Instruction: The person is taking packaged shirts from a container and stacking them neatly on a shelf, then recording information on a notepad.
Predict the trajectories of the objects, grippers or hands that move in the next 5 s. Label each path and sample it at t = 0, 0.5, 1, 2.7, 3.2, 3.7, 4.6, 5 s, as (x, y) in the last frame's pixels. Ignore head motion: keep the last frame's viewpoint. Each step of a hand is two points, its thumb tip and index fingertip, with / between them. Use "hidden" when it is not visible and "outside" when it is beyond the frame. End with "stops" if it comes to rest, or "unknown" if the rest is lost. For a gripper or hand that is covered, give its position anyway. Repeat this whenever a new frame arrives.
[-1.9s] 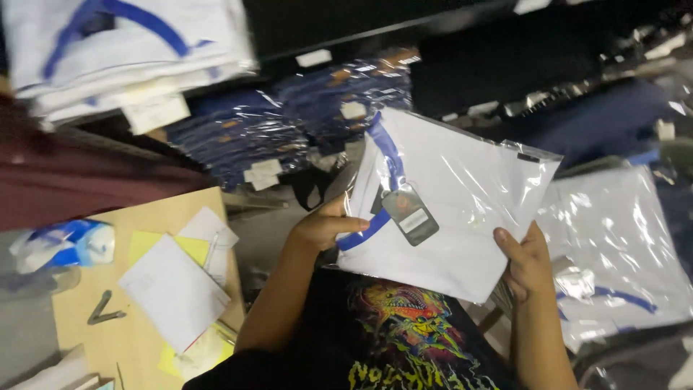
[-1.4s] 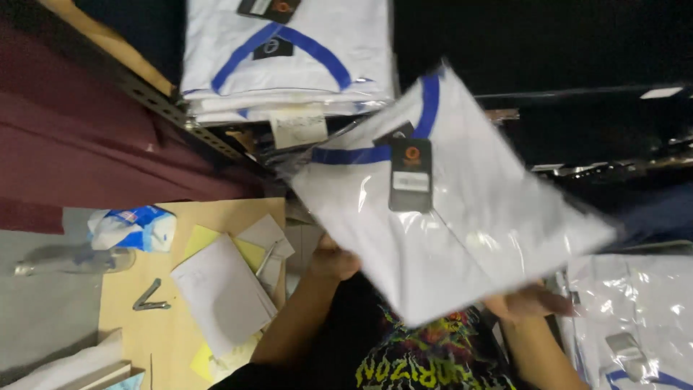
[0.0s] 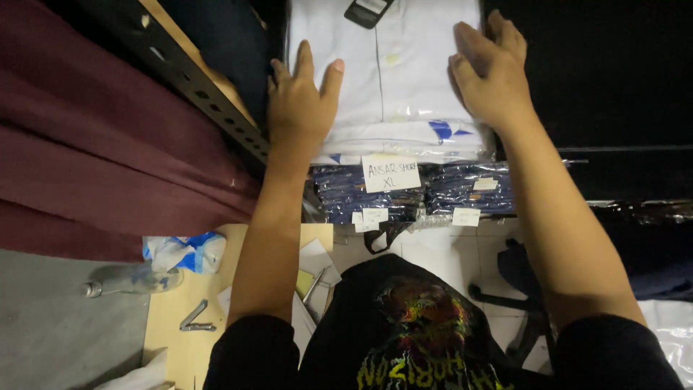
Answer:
left hand: (338, 66)/(304, 41) (336, 72)/(300, 43) outside (358, 5)/(338, 2) (346, 25)/outside (416, 28)/outside (452, 113)/(450, 83) (681, 284)/(679, 275)
right hand: (458, 60)/(461, 27) (452, 66)/(445, 40) outside/(403, 12) unknown

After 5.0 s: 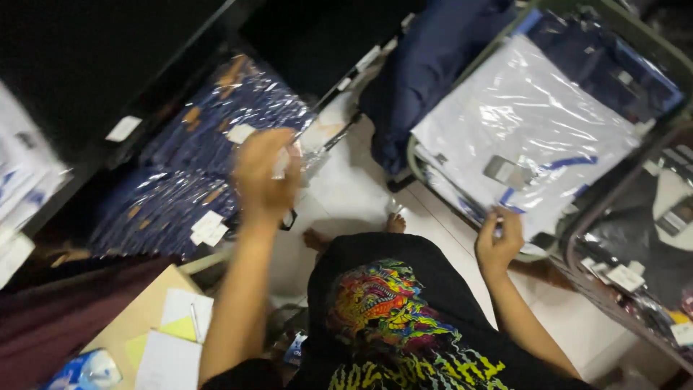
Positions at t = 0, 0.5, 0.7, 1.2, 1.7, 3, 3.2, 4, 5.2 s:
bagged white shirt with blue collar: (525, 141) (520, 138) (521, 140) (520, 140) (442, 195) (268, 212) (269, 227) (203, 184) outside
left hand: (294, 148)/(294, 139) (444, 149)/(436, 123) (448, 139)/(434, 109) (444, 124)/(431, 111) (389, 186)/(394, 168) (161, 244)/(192, 208) (133, 264)/(178, 216) (178, 309)/(177, 286) outside
right hand: (495, 212)/(494, 210) (539, 200)/(572, 202) (539, 200)/(579, 202) (533, 199)/(552, 199) (519, 218)/(519, 202) (263, 187)/(243, 141) (226, 204)/(182, 134) (164, 151)/(164, 138) outside

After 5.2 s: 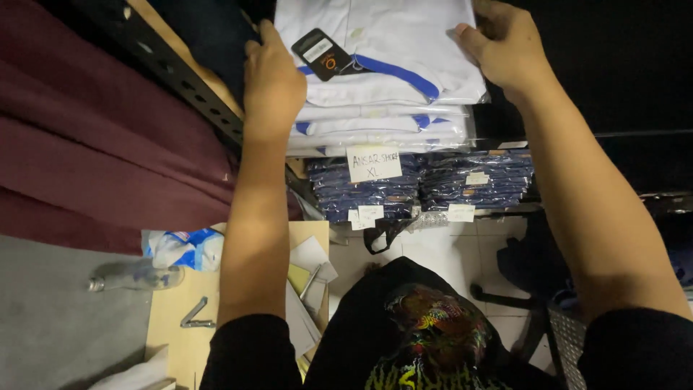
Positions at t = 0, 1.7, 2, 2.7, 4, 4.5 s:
bagged white shirt with blue collar: (377, 38) (363, 57) stops
bagged white shirt with blue collar: outside outside outside outside outside (684, 370)
left hand: (280, 69)/(262, 24) outside outside (451, 129)/(500, 39) (599, 341)/(607, 333) (647, 339)/(628, 311)
right hand: (456, 28)/(457, 12) (376, 88)/(386, 28) (340, 151)/(342, 85) (469, 247)/(467, 214) outside outside

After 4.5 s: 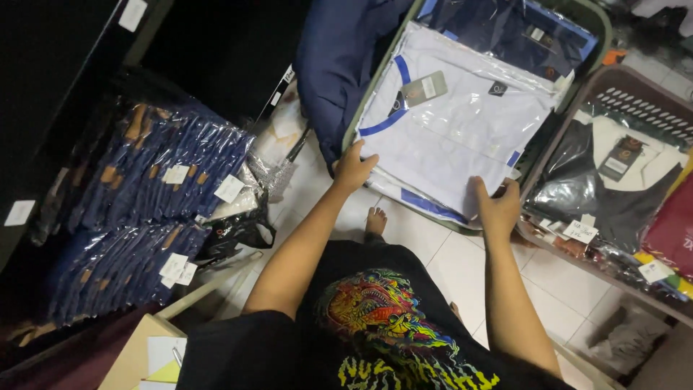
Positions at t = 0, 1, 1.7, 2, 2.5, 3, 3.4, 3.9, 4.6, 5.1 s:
bagged white shirt with blue collar: (455, 121) (394, 205) (361, 204) (351, 198) (324, 182) (307, 180) (296, 199) (266, 187) (264, 209) (180, 222)
left hand: (377, 155)/(363, 141) (268, 155)/(315, 137) (269, 196)/(285, 181) (260, 193)/(274, 181) (219, 186)/(233, 178) (175, 203)/(189, 197) (189, 245)/(198, 234) (164, 270)/(155, 239) (192, 335)/(203, 293) (135, 331)/(136, 327)
right hand: (475, 179)/(499, 181) (449, 231)/(440, 227) (427, 180)/(413, 190) (372, 190)/(384, 175) (356, 186)/(356, 174) (330, 200)/(331, 187) (291, 207)/(291, 193) (260, 208)/(258, 205) (195, 233)/(176, 237) (87, 272)/(70, 263)

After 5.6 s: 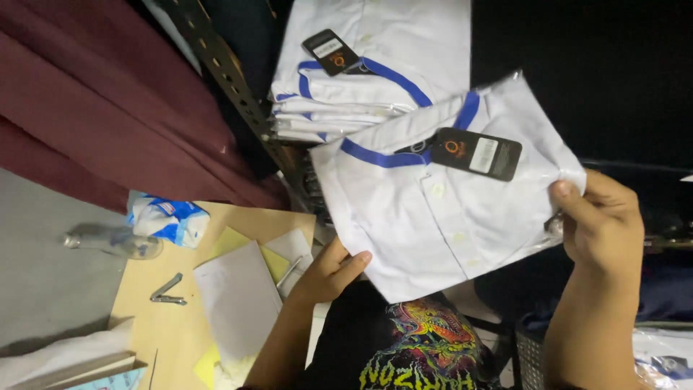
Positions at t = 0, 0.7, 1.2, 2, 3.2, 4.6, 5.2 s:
bagged white shirt with blue collar: (446, 190) (379, 31) (380, 28) (371, 35) (391, 36) stops
left hand: (365, 256)/(372, 239) outside (285, 1)/outside (317, 51)/(285, 34) (426, 107)/(443, 66) (421, 117)/(435, 70) (430, 86)/(441, 55)
right hand: (559, 185)/(552, 177) (451, 41)/(463, 26) (459, 39)/(450, 29) (446, 81)/(440, 57) (430, 171)/(436, 162) (439, 163)/(443, 142) (442, 152)/(447, 132)

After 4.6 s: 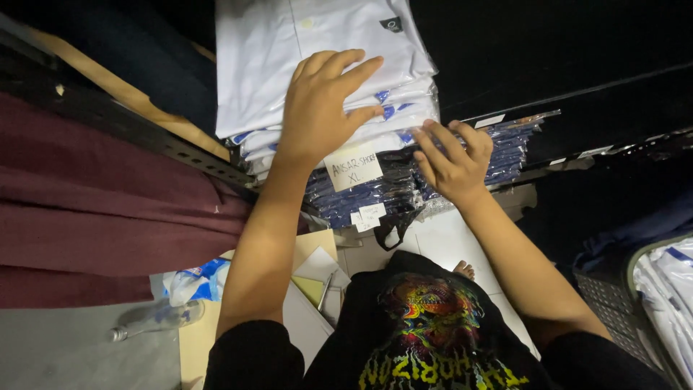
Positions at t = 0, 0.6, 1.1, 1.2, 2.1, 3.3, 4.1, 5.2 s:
white paper notepad: (305, 327) (305, 327) (305, 327) (305, 327) (305, 327) (305, 327) (294, 320) (546, 188)
silver pen: (326, 292) (326, 292) (326, 292) (326, 292) (326, 292) (326, 292) hidden (615, 126)
left hand: (383, 112)/(378, 61) (377, 81)/(377, 46) (389, 99)/(382, 54) (383, 89)/(383, 61) (321, 112)/(297, 69) (374, 373)/(371, 369) (271, 342)/(267, 342) (505, 240)/(507, 231)
right hand: (419, 152)/(415, 128) (415, 142)/(414, 119) (401, 143)/(412, 134) (406, 136)/(412, 98) (394, 156)/(401, 111) (504, 306)/(496, 296) (317, 311)/(311, 309) (586, 160)/(616, 153)

